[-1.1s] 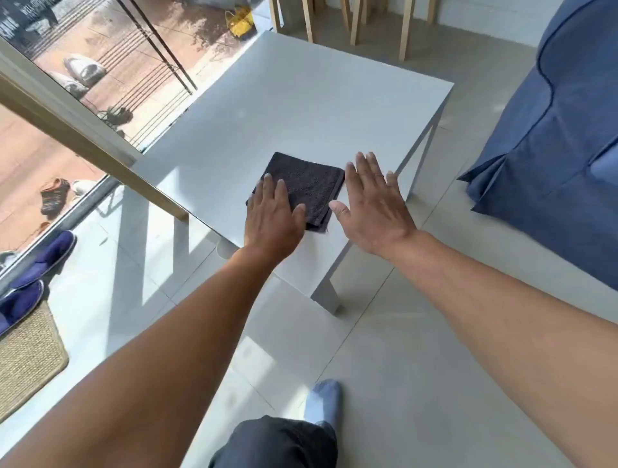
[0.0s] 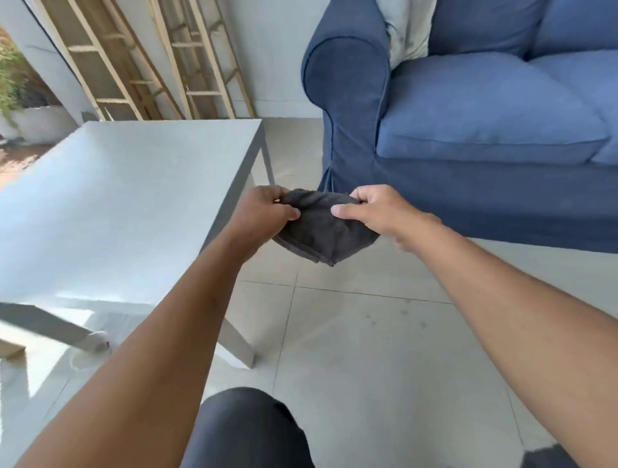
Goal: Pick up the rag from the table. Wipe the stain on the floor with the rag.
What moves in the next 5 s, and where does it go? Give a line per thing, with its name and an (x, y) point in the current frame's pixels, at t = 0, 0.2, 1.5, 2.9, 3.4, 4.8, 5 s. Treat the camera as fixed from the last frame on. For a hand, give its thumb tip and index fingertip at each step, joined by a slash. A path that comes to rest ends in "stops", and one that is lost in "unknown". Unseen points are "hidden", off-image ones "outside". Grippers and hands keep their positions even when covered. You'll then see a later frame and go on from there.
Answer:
dark gray folded rag: (323, 225) (383, 267) (362, 320) (442, 316) (456, 309) (440, 284) (374, 316)
left hand: (300, 218)/(308, 209) (353, 256)/(371, 244) (328, 323)/(322, 305) (344, 316)/(338, 295) (350, 316)/(346, 297) (352, 314)/(342, 294) (346, 313)/(337, 293)
right hand: (337, 219)/(350, 222) (390, 260)/(395, 259) (344, 330)/(342, 315) (423, 305)/(437, 296) (434, 298)/(441, 287) (412, 280)/(420, 269) (366, 332)/(364, 315)

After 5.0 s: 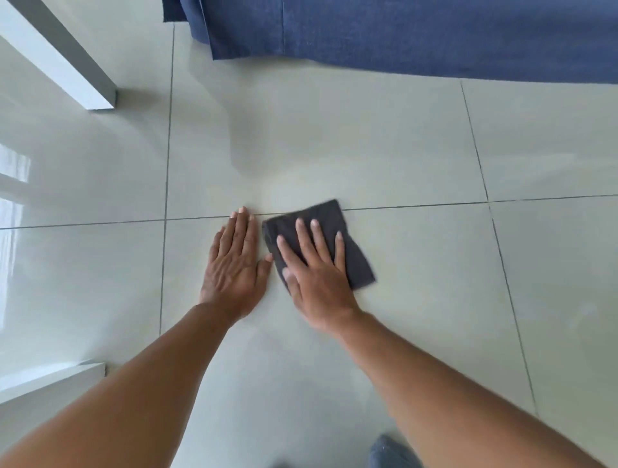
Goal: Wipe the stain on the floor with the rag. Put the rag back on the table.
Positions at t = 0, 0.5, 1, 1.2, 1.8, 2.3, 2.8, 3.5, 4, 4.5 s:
dark gray folded rag: (318, 249) (348, 142) (495, 221) (361, 175) (496, 221) (343, 302) (338, 203) (357, 294) (309, 328) hidden
left hand: (267, 252)/(246, 216) (267, 252)/(243, 217) (248, 247)/(224, 216) (244, 249)/(225, 215) (247, 253)/(225, 218) (227, 253)/(220, 218) (237, 251)/(222, 217) (335, 278)/(319, 265) (254, 348)/(249, 342) unknown
right hand: (306, 278)/(301, 247) (316, 133)/(322, 112) (456, 206)/(471, 187) (320, 188)/(325, 161) (454, 201)/(475, 183) (329, 341)/(311, 310) (299, 227)/(304, 195) (378, 293)/(394, 285) (344, 331)/(351, 308) unknown

